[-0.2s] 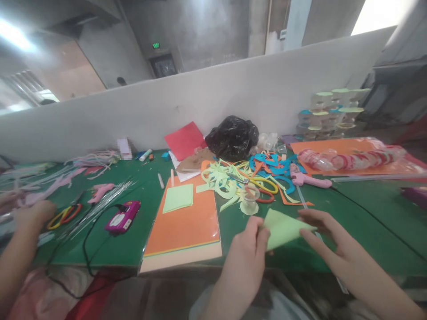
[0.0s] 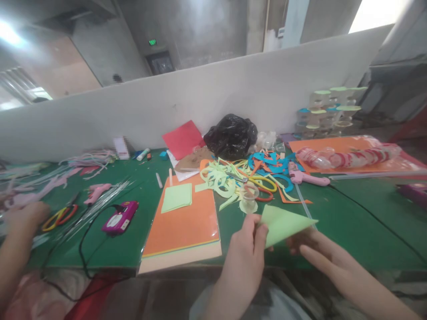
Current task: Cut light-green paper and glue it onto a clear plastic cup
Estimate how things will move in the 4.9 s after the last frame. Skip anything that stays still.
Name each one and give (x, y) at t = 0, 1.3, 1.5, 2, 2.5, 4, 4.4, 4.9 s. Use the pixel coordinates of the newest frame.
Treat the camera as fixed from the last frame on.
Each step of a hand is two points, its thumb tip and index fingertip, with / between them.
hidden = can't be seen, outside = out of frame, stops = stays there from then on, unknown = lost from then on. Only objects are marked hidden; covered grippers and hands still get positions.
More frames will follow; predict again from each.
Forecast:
light-green paper sheet: (283, 224) (297, 229) (298, 227) (286, 222) (296, 228) (301, 218) (283, 222) (285, 232)
left hand: (262, 223)/(267, 232) (267, 228)/(273, 230) (273, 231)/(279, 234) (265, 225)/(270, 227) (274, 227)/(278, 234) (284, 234)/(282, 239) (272, 224)/(269, 238) (267, 218)/(259, 230)
right hand: (294, 243)/(288, 241) (273, 246)/(283, 260) (274, 239)/(283, 257) (322, 203)/(311, 224) (285, 237)/(294, 260) (310, 216)/(318, 245) (303, 221)/(299, 210) (310, 239)/(304, 246)

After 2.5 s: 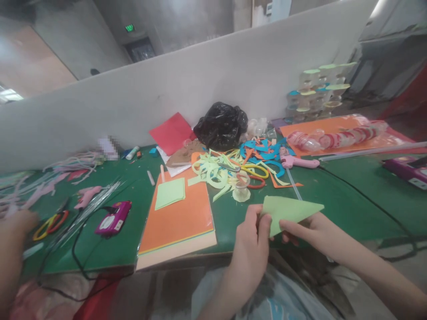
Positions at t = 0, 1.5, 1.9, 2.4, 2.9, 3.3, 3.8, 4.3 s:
light-green paper sheet: (286, 212) (291, 202) (274, 208) (275, 217) (276, 217) (276, 214) (276, 210) (279, 216)
left hand: (265, 213)/(269, 219) (274, 219)/(273, 223) (263, 210)/(260, 224) (256, 205)/(249, 217) (266, 213)/(263, 224) (269, 213)/(264, 225) (267, 217)/(265, 229) (257, 208)/(261, 207)
right hand: (275, 222)/(284, 241) (299, 199)/(307, 225) (292, 204)/(289, 194) (299, 221)/(294, 228) (292, 221)/(294, 225) (287, 208)/(289, 190) (280, 209)/(285, 222) (284, 209)/(275, 205)

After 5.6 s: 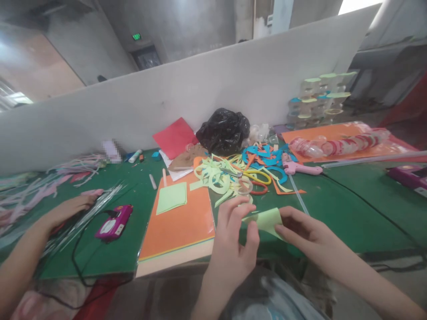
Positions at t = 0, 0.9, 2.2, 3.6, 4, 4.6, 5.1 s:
light-green paper sheet: (268, 220) (257, 248) (265, 250) hidden hidden (251, 203) (224, 155)
clear plastic cup with green paper base: (244, 188) (244, 188) (244, 188) (243, 193) (232, 194) stops
left hand: (250, 224)/(255, 210) (250, 226)/(250, 243) (254, 239)/(251, 251) (249, 202)/(242, 194) (236, 201)/(232, 193) (250, 219)/(239, 207) (222, 153)/(217, 161)
right hand: (271, 226)/(272, 227) (251, 230)/(256, 243) (255, 228)/(262, 242) unknown

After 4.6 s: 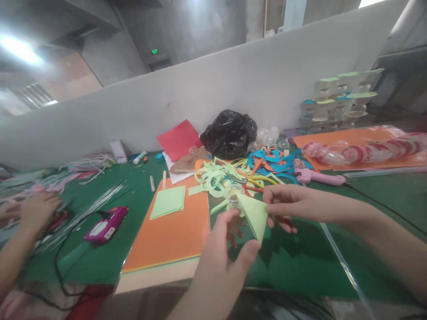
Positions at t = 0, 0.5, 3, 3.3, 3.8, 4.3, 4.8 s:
light-green paper sheet: (254, 214) (225, 156) (212, 151) (215, 152) (218, 152) (215, 153) (215, 149)
left hand: (252, 235)/(239, 218) (222, 153)/(217, 163) (219, 161)/(214, 163) (223, 162)/(217, 164) (224, 162)/(218, 167) stops
right hand: (263, 209)/(271, 213) (243, 165)/(249, 171) unknown

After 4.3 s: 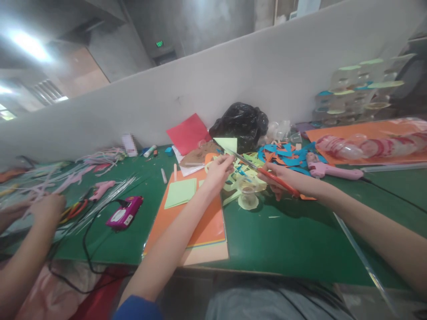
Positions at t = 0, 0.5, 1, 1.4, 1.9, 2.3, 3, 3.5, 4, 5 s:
light-green paper sheet: (228, 145) (228, 141) (231, 143) (231, 144) (234, 145) (235, 147) (239, 150) (243, 152) (242, 152) (231, 153)
left hand: (238, 153)/(232, 159) (238, 152)/(233, 158) (240, 154)/(235, 162) (238, 152)/(234, 160) (236, 155)/(236, 160) (237, 155)/(237, 162) (235, 154)/(234, 162) (238, 156)/(237, 163) (239, 155)/(237, 163) (234, 156)/(229, 148)

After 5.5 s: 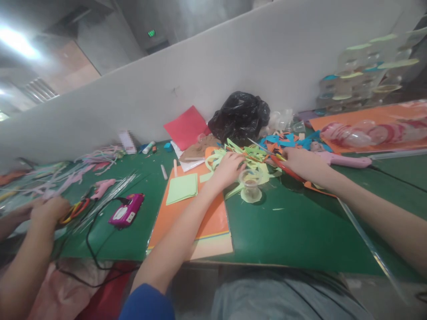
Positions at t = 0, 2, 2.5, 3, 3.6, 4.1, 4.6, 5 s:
light-green paper sheet: hidden (223, 146) (221, 143) (231, 145) (243, 146) (248, 145) (242, 149) (244, 149)
scissors with red and yellow handles: (280, 164) (282, 172) stops
left hand: (247, 165)/(249, 164) (219, 151)/(226, 148) (219, 146)/(224, 146) (229, 156)/(230, 143) (239, 158)/(242, 144) (245, 159)/(244, 148) (234, 153)/(237, 153) (237, 150)/(237, 156)

